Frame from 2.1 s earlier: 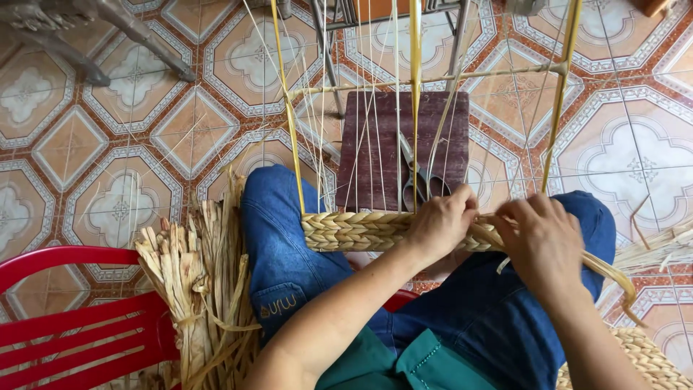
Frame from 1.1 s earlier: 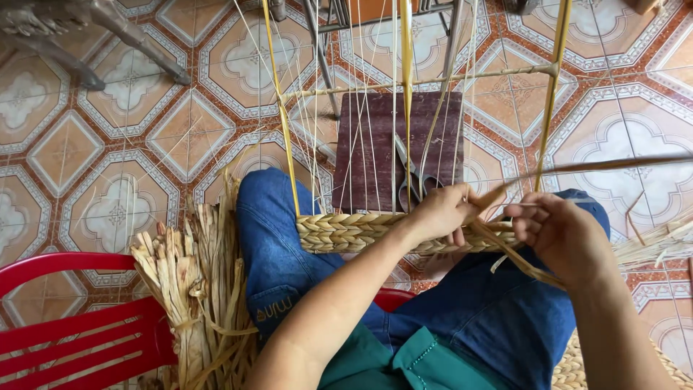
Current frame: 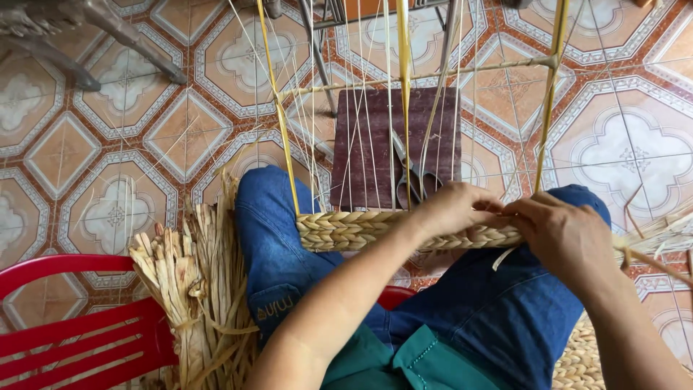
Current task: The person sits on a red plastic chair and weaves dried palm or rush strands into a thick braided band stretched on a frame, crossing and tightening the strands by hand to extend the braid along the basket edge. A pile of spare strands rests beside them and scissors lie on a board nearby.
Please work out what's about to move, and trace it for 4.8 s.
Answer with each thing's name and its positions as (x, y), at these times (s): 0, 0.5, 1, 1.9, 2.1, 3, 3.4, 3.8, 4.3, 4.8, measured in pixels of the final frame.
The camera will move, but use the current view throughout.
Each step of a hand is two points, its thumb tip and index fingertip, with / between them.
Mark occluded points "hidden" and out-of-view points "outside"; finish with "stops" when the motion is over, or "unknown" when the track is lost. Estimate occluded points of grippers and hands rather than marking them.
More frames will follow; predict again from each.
wire basket frame with braided band: (390, 229) (395, 229) (397, 231) (392, 228) (403, 229) stops
pale dried rush strand: (574, 214) (591, 205) (614, 200) (574, 183) (573, 158) (562, 281) (554, 267) (533, 246) stops
tan dried rush strand: (650, 260) (629, 241) (547, 276) (660, 281) (654, 268) (624, 200) (660, 246) (665, 250) (680, 233) (680, 233)
left hand: (495, 215)/(500, 212) (480, 212)/(488, 203) (496, 215)/(499, 214) (513, 217)/(509, 210) (517, 210)/(505, 208) (497, 211)/(500, 207) (500, 208)/(501, 214) (500, 187)/(496, 184) (521, 204)/(511, 188) (517, 203)/(509, 193)
right hand: (512, 222)/(513, 214) (508, 196)/(507, 179) (561, 207)/(543, 201) (532, 233)/(530, 220) (527, 224)/(531, 213) (523, 214)/(514, 215) (531, 207)/(527, 199) (527, 212)/(537, 213) (533, 257)/(537, 247) (537, 257)/(540, 253)

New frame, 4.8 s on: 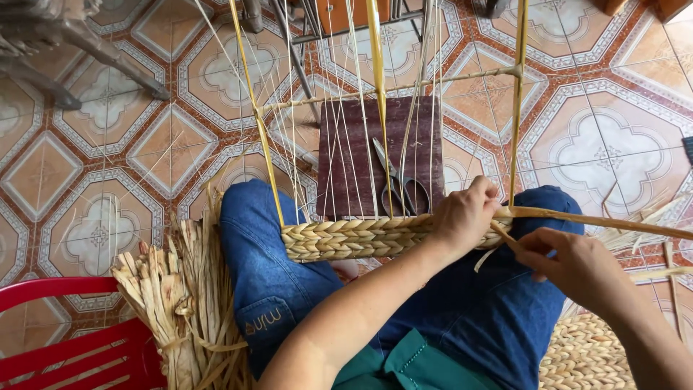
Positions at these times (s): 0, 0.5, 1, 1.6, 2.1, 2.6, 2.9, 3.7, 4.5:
pale dried rush strand: (518, 247) (521, 241) (620, 209) (532, 143) (476, 105) (583, 197) (609, 210) (484, 133) (492, 113)
tan dried rush strand: (606, 222) (606, 222) (606, 222) (606, 222) (606, 222) (606, 222) (606, 222) (619, 183) hidden
left hand: (500, 201)/(491, 192) (495, 199)/(499, 201) (516, 222)/(506, 216) (500, 202)/(496, 202) (500, 195)/(502, 197) (489, 192)/(484, 182) (527, 219)/(520, 195) (514, 206)/(508, 204) (507, 209)/(491, 204)
right hand: (522, 253)/(524, 249) (521, 247)/(523, 242) (529, 202)/(526, 195) (520, 180)/(520, 159) (528, 188)/(525, 186) (600, 181)/(586, 187) (692, 213)/(661, 224) (523, 203)/(522, 204) (522, 208)/(523, 180)

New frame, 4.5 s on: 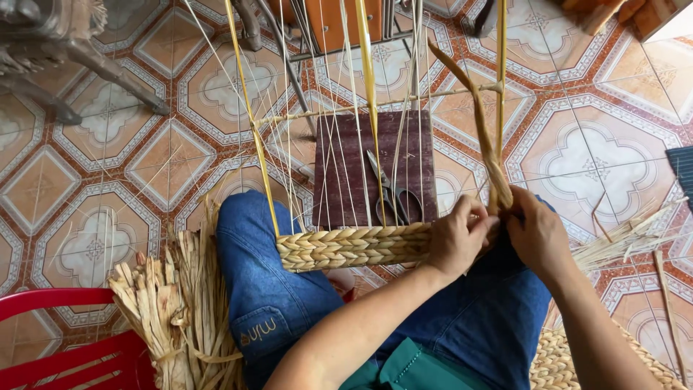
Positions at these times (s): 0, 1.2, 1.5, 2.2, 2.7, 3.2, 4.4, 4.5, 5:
wire basket frame with braided band: (384, 244) (385, 246) (384, 245) (381, 244) (384, 243) (395, 246) (388, 243) (386, 242) (404, 244)
pale dried rush strand: (480, 125) (449, 233) (443, 198) (431, 124) (377, 197) (379, 177) (379, 211) (379, 210) (422, 237)
tan dried rush strand: hidden hidden hidden (472, 256) (476, 254) (454, 215) (445, 233) (439, 232) (420, 222)
left hand: (496, 216)/(481, 211) (485, 225)/(475, 216) (510, 215)/(484, 208) (468, 190)/(472, 165) (447, 227)/(448, 221) (452, 218)/(446, 219) (442, 246)/(431, 220) (429, 249)/(424, 234) (387, 247)/(386, 244)
right hand: (512, 215)/(511, 188) (500, 205)/(499, 200) (503, 207)/(502, 196) (484, 208)/(479, 205) (486, 205)/(489, 202) (488, 213)/(484, 202) (474, 205)/(478, 201) (484, 200)/(487, 195) (469, 229)/(460, 209)

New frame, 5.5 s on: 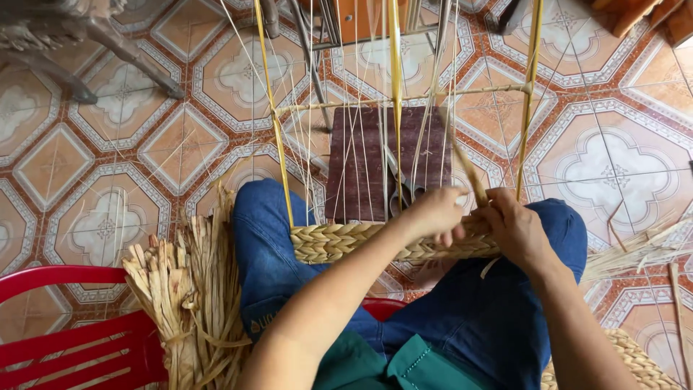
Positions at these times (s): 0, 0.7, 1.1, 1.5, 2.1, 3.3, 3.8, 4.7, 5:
wire basket frame with braided band: (412, 243) (404, 238) (403, 237) (403, 239) (404, 239) (414, 241) (412, 238) (391, 239) (393, 235)
pale dried rush strand: (466, 163) (383, 184) (343, 200) (342, 198) (346, 208) (437, 236) (437, 236) hidden hidden
tan dried rush strand: (442, 223) (448, 231) (452, 212) (456, 192) (454, 211) (453, 216) (456, 211) hidden hidden
long thin dried rush strand: hidden hidden hidden hidden hidden (229, 270) (94, 262) (344, 227) (353, 214)
left hand: (459, 212)/(465, 204) (430, 224)/(416, 222) (443, 234)/(437, 219) (459, 209)/(442, 205) (438, 213)/(424, 205) (224, 216)/(229, 220) outside/(22, 179) (457, 211)/(456, 207) (465, 212)/(461, 210)
right hand: (486, 209)/(485, 200) (471, 204)/(475, 201) (493, 195)/(493, 192) (463, 206)/(464, 201) (457, 212)/(455, 205) (478, 209)/(482, 211) (482, 203)/(483, 206) (478, 220)/(481, 215) (479, 229)/(482, 225)

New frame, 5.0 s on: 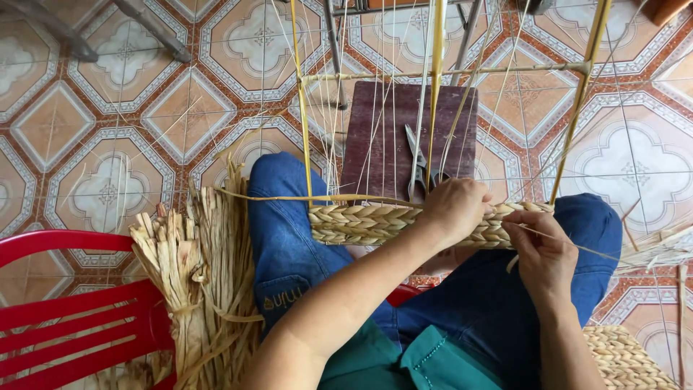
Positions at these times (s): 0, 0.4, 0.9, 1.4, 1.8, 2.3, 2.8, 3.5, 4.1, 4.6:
wire basket frame with braided band: (414, 223) (416, 226) (431, 231) (427, 226) (425, 227) (428, 227) (433, 232) (435, 227) (432, 228) (429, 231)
pale dried rush strand: hidden hidden (359, 169) (490, 135) (518, 177) hidden hidden hidden hidden hidden
long thin dried rush strand: (374, 199) (350, 197) (331, 196) (338, 198) (324, 206) (328, 206) (359, 197) (414, 150) (432, 121) (422, 136)
left hand: (491, 204)/(487, 202) (478, 216)/(473, 205) (465, 201)/(457, 193) (473, 184)/(467, 185) (489, 208)/(486, 204) (452, 225)/(436, 206) (449, 203)/(445, 198) (457, 169)/(474, 155) (408, 211)/(413, 202) (391, 215)/(389, 207)
right hand: (508, 223)/(511, 219) (498, 189)/(500, 188) (476, 206)/(475, 193) (482, 189)/(483, 187) (481, 201)/(476, 191) (469, 194)/(472, 193) (458, 205)/(458, 195) (459, 198)/(459, 190) (457, 196)/(459, 192) (445, 219)/(442, 201)

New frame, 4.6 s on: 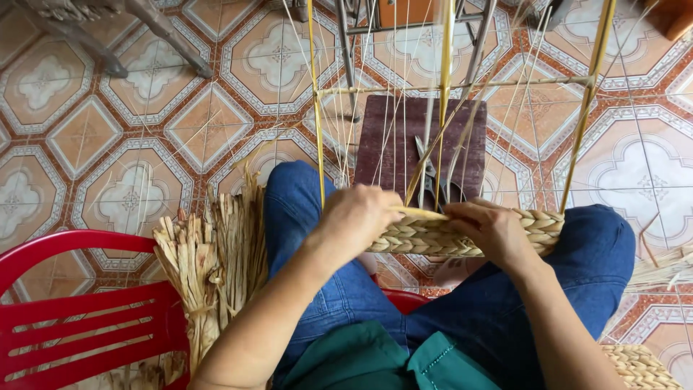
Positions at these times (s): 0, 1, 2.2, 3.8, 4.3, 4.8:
wire basket frame with braided band: (437, 234) (439, 232) (441, 235) (447, 232) (450, 228) (452, 224)
long thin dried rush strand: (433, 146) (433, 146) (378, 237) (306, 220) (353, 184) (353, 184)
flat dried rush strand: hidden hidden hidden hidden (230, 249) (252, 238)
left hand: (401, 216)/(398, 209) (436, 211)/(431, 198) (382, 269)/(385, 267) (346, 229)/(340, 225) (243, 207)/(241, 204) (250, 200)/(259, 205)
right hand: (453, 222)/(450, 205) (453, 213)/(449, 203) (456, 228)/(444, 205) (470, 203)/(464, 189) unknown

